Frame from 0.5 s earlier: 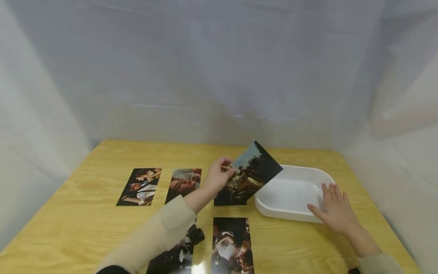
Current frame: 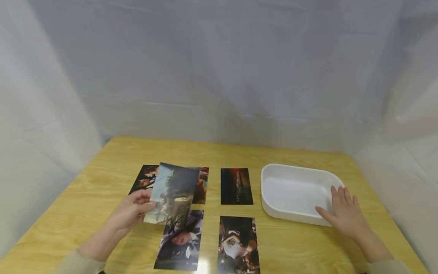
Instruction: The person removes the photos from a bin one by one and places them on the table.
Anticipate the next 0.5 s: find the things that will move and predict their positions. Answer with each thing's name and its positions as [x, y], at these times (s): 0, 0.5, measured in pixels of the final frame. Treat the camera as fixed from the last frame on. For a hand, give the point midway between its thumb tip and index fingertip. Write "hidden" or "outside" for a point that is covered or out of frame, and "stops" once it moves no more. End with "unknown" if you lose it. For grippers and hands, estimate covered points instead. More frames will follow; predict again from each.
photo of an outdoor scene with blue sky: [172, 196] [135, 225]
left hand: [154, 197] [119, 226]

